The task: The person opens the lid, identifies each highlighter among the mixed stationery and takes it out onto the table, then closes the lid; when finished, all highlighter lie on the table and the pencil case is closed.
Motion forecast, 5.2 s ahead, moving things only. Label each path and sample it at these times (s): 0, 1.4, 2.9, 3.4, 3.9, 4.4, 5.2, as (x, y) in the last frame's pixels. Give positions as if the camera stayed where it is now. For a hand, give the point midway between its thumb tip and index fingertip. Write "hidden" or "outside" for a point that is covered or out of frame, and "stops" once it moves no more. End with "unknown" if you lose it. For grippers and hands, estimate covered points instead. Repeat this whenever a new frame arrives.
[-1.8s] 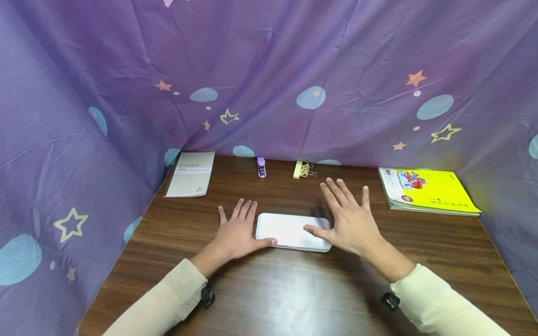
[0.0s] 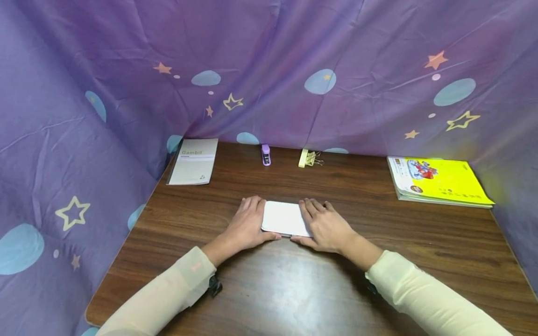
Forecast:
right hand: (303, 218) (303, 206) (311, 211) (312, 212) (308, 215) stops

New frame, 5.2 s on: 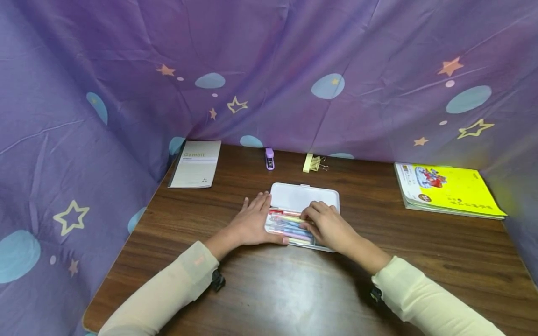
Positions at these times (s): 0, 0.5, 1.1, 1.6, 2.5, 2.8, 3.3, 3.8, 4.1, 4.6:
yellow highlighter: (298, 218) (300, 218) (322, 214) (363, 215) (379, 219) stops
right hand: (308, 222) (309, 219) (329, 216) (369, 216) (385, 220) (381, 217) (332, 211) (310, 220) (311, 215) (306, 222)

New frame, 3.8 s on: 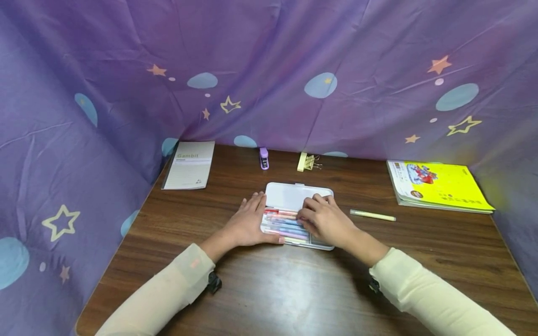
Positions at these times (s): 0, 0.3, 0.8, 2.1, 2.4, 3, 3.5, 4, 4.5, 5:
blue highlighter: (292, 221) (292, 221) (292, 220) (310, 213) (323, 211) (342, 212) (363, 216) (373, 218) stops
right hand: (305, 219) (306, 214) (301, 221) (313, 215) (325, 212) (348, 213) (369, 217) (378, 219) (379, 218) (374, 216)

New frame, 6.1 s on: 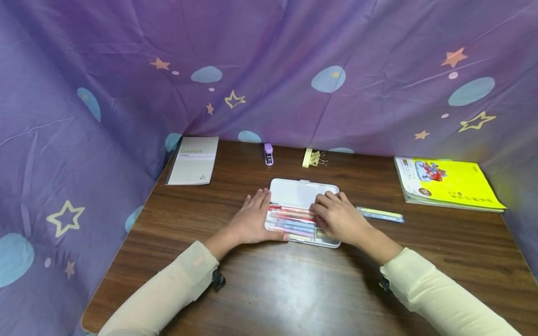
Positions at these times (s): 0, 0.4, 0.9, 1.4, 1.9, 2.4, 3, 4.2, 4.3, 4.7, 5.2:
pink highlighter: (298, 216) (298, 216) (298, 216) (297, 215) (297, 213) (303, 209) (329, 205) (376, 220) (380, 221) (387, 226) (385, 225)
right hand: (319, 213) (315, 213) (305, 212) (299, 211) (292, 210) (305, 209) (334, 205) (381, 220) (384, 221) (392, 227) (389, 225)

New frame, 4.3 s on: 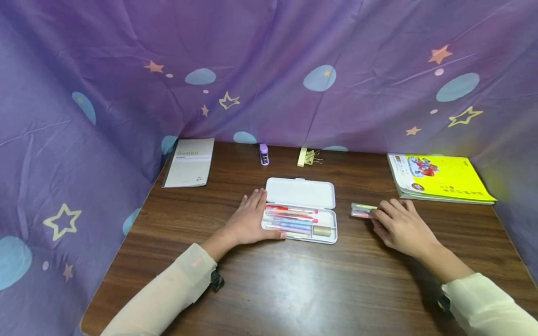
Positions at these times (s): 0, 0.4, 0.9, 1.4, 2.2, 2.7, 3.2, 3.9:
right hand: (378, 216) (386, 222) (383, 220) (380, 217) (366, 210) (320, 216) (316, 216) (306, 213)

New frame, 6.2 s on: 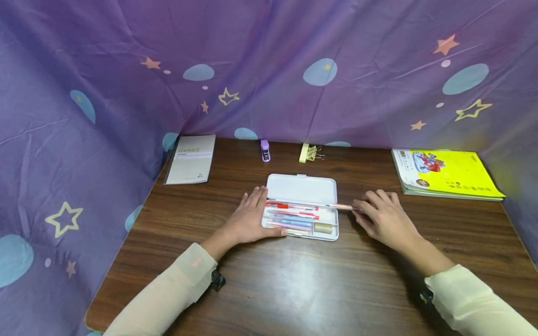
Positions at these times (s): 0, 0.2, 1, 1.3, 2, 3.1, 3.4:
pale orange highlighter: (351, 208) (361, 210) (378, 217) stops
right hand: (359, 209) (370, 211) (384, 219) (385, 220) (369, 216) (322, 221) (321, 223)

